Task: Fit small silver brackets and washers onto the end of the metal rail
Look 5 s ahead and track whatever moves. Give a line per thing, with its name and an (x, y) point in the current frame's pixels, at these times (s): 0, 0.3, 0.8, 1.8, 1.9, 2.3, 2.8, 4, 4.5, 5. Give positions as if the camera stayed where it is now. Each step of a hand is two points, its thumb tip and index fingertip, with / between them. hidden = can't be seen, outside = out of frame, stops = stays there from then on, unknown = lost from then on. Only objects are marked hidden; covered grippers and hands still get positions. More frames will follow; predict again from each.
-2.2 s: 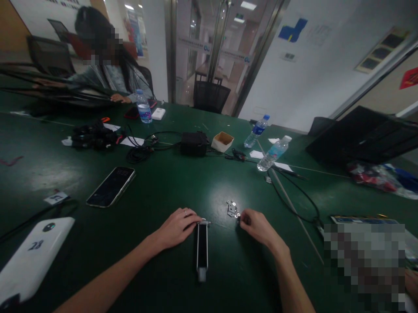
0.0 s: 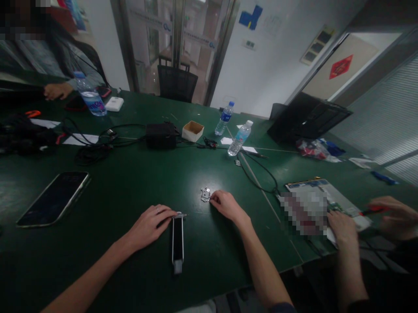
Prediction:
small silver fitting: (210, 200) (211, 197) (197, 207) (188, 217) (188, 216) (187, 217) stops
right hand: (212, 201)/(211, 202) (212, 197)/(211, 200) (199, 206)/(198, 206) (192, 217)/(190, 218) (192, 216)/(189, 217) (191, 219)/(189, 218) (189, 220)/(189, 218) (189, 215)/(186, 218) (189, 220)/(185, 220) (190, 220)/(186, 220)

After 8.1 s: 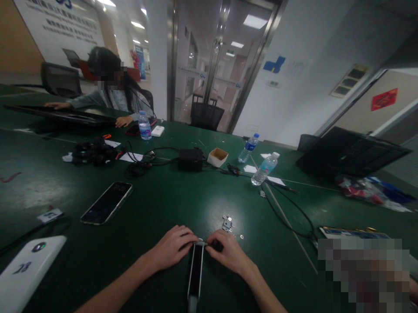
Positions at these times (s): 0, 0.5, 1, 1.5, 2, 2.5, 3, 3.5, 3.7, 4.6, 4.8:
small silver washer: hidden hidden (233, 235) (220, 240) (209, 244) (208, 244) (206, 244) hidden hidden hidden hidden
small silver bracket: (227, 223) (227, 223) (227, 223) (227, 223) (227, 223) (227, 223) (227, 223) (228, 222) (227, 222) (239, 220) (241, 220)
right hand: (209, 248)/(207, 247) (233, 232)/(230, 233) (238, 240)/(234, 239) (224, 246)/(221, 246) (213, 249)/(211, 249) (211, 248)/(210, 247) (210, 248)/(209, 246) (229, 226)/(225, 219) (228, 225)/(222, 220) (242, 220)/(237, 220) (241, 223)/(237, 221)

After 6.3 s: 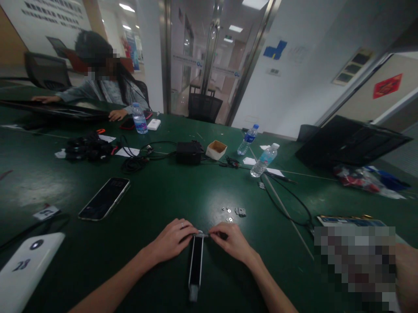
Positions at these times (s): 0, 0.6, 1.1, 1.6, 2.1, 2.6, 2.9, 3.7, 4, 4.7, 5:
right hand: (213, 235)/(207, 236) (211, 240)/(209, 240) (211, 240)/(210, 240) (210, 240)/(208, 237) (209, 240)/(209, 239) (210, 239)/(208, 237) (209, 239)/(208, 239) (209, 236)/(209, 234) (231, 221)/(229, 221) (235, 220)/(232, 218) (235, 222)/(234, 223)

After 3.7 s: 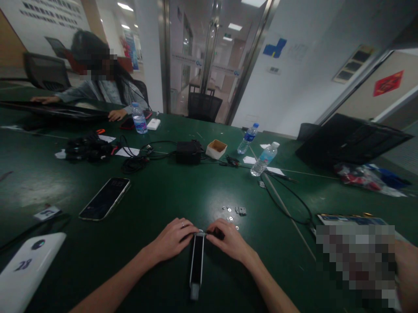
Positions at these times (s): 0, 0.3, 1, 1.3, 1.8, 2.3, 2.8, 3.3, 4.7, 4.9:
small silver washer: hidden hidden (233, 216) (233, 218) (230, 222) (198, 238) (199, 241) (192, 233) stops
left hand: (191, 235)/(200, 233) (191, 235)/(201, 232) (191, 235)/(201, 232) (191, 235)/(201, 232) (190, 235)/(198, 229) (194, 239)/(199, 239) (196, 243)/(200, 243) (188, 236)/(193, 235) (190, 235)/(195, 232) (191, 235)/(196, 231)
right hand: (209, 235)/(209, 233) (232, 220)/(230, 220) (236, 219)/(232, 217) (236, 221)/(234, 222) (232, 223)/(231, 223) (200, 241)/(199, 245) (199, 242)/(200, 243) (221, 222)/(218, 219) (223, 226)/(222, 229) (218, 230)/(217, 233)

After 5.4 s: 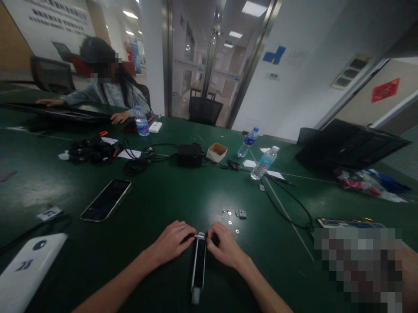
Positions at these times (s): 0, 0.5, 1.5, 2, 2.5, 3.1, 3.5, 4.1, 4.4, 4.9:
flat silver washer: (237, 231) (237, 231) (237, 231) (237, 231) (237, 231) (236, 229) (236, 227) (202, 239) (198, 244) (207, 234)
left hand: (193, 237)/(197, 236) (191, 239)/(198, 234) (195, 245)/(197, 248) (190, 237)/(192, 237) (191, 237)/(194, 237) (192, 239)/(196, 235) (190, 240)/(195, 236) (194, 242)/(199, 239) (196, 247)/(199, 243) (185, 234)/(188, 233)
right hand: (210, 239)/(209, 242) (210, 238)/(208, 241) (197, 242)/(202, 241) (213, 240)/(212, 240) (211, 240)/(209, 242) (234, 227)/(232, 225) (239, 230)/(236, 231) (204, 238)/(204, 238) (197, 243)/(200, 244) (208, 232)/(208, 233)

